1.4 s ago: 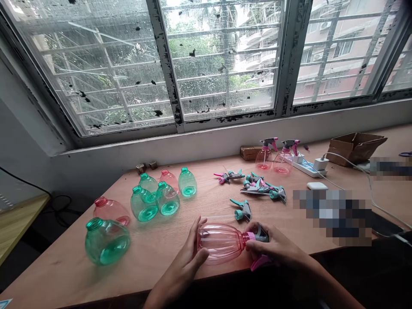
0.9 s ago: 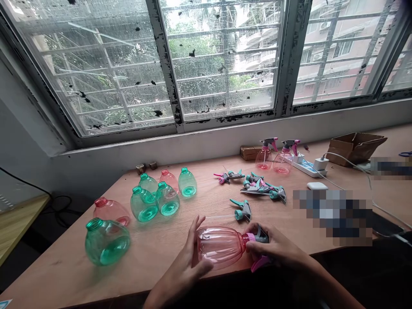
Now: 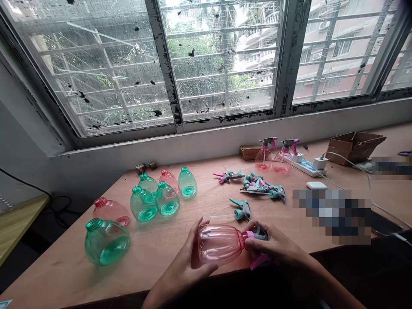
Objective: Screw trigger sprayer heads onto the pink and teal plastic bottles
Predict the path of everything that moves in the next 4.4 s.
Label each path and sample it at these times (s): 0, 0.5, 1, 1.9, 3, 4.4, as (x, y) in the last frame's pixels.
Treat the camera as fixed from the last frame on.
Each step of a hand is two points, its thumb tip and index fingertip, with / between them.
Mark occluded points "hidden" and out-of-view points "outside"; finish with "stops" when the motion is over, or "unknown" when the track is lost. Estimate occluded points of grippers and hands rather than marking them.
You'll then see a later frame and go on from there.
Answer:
pink plastic bottle: (220, 244) (220, 244) (220, 242) (221, 241) (222, 243) (222, 261)
pink and grey trigger sprayer head: (258, 239) (258, 239) (258, 240) (258, 239) (259, 241) (265, 278)
left hand: (216, 264)/(204, 219) (214, 262)/(203, 219) (215, 261)/(201, 217) (211, 253)/(201, 217) (217, 266)/(198, 215) (200, 236)/(209, 228)
right hand: (245, 241)/(247, 238) (246, 242)/(246, 238) (245, 241)/(246, 238) (246, 242)/(247, 238) (245, 241)/(247, 240) (249, 289)/(246, 265)

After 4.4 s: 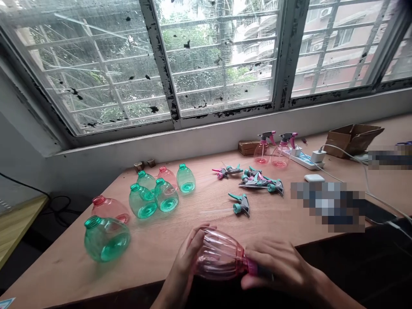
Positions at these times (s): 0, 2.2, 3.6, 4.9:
pink plastic bottle: (219, 255) (260, 157) (258, 160) (258, 160)
pink and grey trigger sprayer head: (260, 270) (263, 138) stops
teal plastic bottle: (106, 239) (171, 224) (168, 211) (205, 220)
left hand: (198, 231)/(207, 223) (179, 213)/(166, 211) (179, 230)/(162, 183) (212, 243)/(199, 201)
right hand: (246, 281)/(244, 257) (261, 142)/(265, 129) unknown

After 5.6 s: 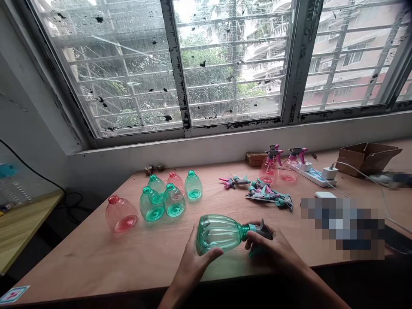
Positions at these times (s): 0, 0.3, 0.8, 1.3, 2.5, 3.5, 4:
left hand: (221, 245)/(206, 215) (226, 253)/(201, 212) (224, 250)/(201, 211) (225, 252)/(199, 212) (221, 250)/(199, 214) (222, 255)/(202, 216) (219, 255)/(204, 217)

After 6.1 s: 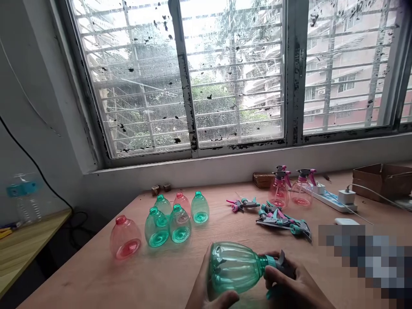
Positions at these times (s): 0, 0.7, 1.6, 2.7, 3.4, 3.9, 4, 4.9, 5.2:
left hand: (231, 295)/(213, 240) (239, 298)/(211, 240) (237, 292)/(211, 239) (239, 297)/(210, 241) (240, 296)/(212, 239) (238, 293)/(210, 240) (239, 295)/(209, 238) (236, 289)/(211, 239) (233, 286)/(209, 239)

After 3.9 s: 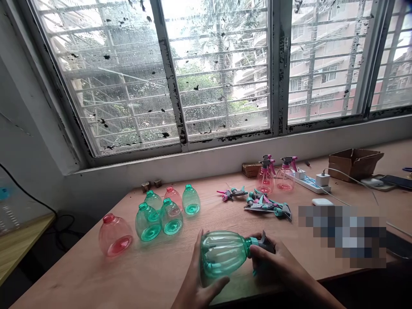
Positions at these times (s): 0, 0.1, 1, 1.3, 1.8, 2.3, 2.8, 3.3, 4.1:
left hand: (225, 274)/(200, 230) (226, 275)/(199, 229) (223, 271)/(201, 229) (221, 268)/(199, 230) (223, 271)/(205, 231) (222, 269)/(202, 231) (220, 267)/(204, 231) (220, 269)/(207, 231) (225, 274)/(201, 229)

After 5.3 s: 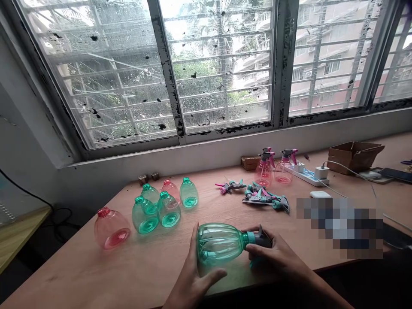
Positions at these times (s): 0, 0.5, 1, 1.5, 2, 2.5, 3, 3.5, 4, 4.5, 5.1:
teal and grey trigger sprayer head: (259, 241) (259, 241) (260, 238) (260, 240) (261, 239) (261, 238) (261, 241) (258, 245) (255, 249) (258, 245) (262, 241)
left hand: (220, 263)/(199, 222) (208, 249)/(203, 226) (218, 263)/(200, 224) (216, 263)/(200, 224) (220, 267)/(200, 223) (220, 267)/(202, 222) (215, 260)/(204, 223) (206, 246)/(205, 226) (201, 241)/(206, 232) (200, 245)/(199, 225) (211, 258)/(198, 223)
right hand: (246, 246)/(243, 235) (246, 249)/(243, 235) (250, 236)/(247, 231) (247, 241)/(245, 235) (248, 237)/(247, 236) (249, 239)/(247, 236) (248, 244)/(244, 235) (246, 257)/(241, 240) (245, 255)/(240, 240) (245, 251)/(241, 237) (249, 243)/(245, 235)

